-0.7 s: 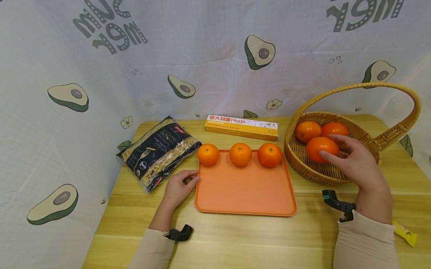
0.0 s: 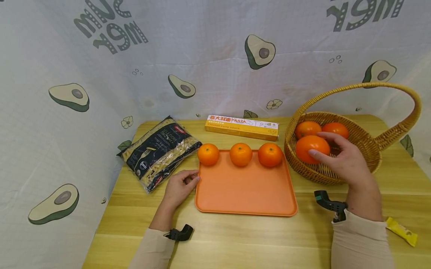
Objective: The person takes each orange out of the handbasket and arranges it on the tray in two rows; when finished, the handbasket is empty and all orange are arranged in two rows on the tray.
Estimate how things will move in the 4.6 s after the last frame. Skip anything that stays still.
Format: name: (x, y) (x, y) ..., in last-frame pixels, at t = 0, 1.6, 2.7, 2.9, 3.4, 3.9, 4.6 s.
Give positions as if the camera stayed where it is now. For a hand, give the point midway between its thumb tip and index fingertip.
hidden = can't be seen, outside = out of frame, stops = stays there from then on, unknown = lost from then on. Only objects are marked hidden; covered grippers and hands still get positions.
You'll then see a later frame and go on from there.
orange: (312, 149) (262, 160) (234, 174) (228, 179) (219, 190) (211, 200) (208, 198)
right hand: (325, 144) (263, 157) (237, 172) (231, 179) (221, 192) (214, 203) (214, 202)

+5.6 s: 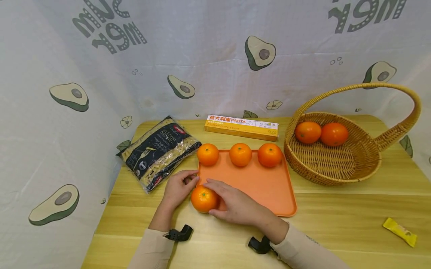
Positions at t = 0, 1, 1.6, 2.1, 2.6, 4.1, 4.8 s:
right hand: (213, 200) (258, 172) (316, 157) (346, 146) (346, 141) (342, 135) (344, 135)

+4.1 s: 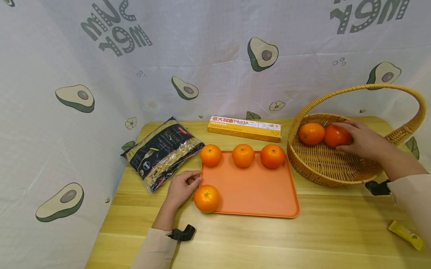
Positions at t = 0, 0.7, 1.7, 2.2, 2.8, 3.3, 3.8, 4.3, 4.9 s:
orange: (337, 135) (338, 137) (345, 135) (345, 137) (343, 142) (335, 149) (328, 157) (312, 166) (285, 184)
right hand: (346, 137) (348, 136) (354, 135) (354, 136) (350, 141) (346, 148) (336, 159) (323, 167) (294, 184)

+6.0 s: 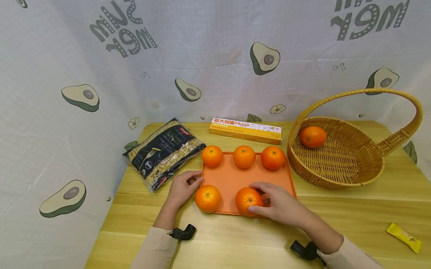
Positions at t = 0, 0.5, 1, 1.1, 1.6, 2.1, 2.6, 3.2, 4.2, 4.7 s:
right hand: (256, 199) (252, 197) (253, 196) (254, 196) (261, 193) (281, 181) (310, 160) (328, 144) (330, 141) (330, 138)

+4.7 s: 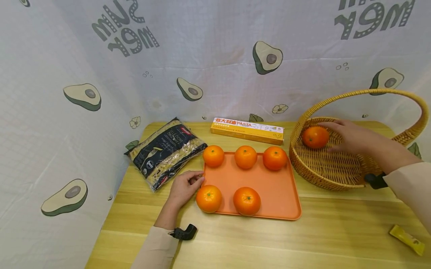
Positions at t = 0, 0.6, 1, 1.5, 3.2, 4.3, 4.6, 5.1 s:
orange: (315, 137) (315, 137) (313, 137) (314, 137) (323, 148) (300, 183) (297, 191) (290, 205)
right hand: (333, 138) (324, 137) (323, 138) (324, 139) (333, 147) (310, 182) (304, 188) (297, 201)

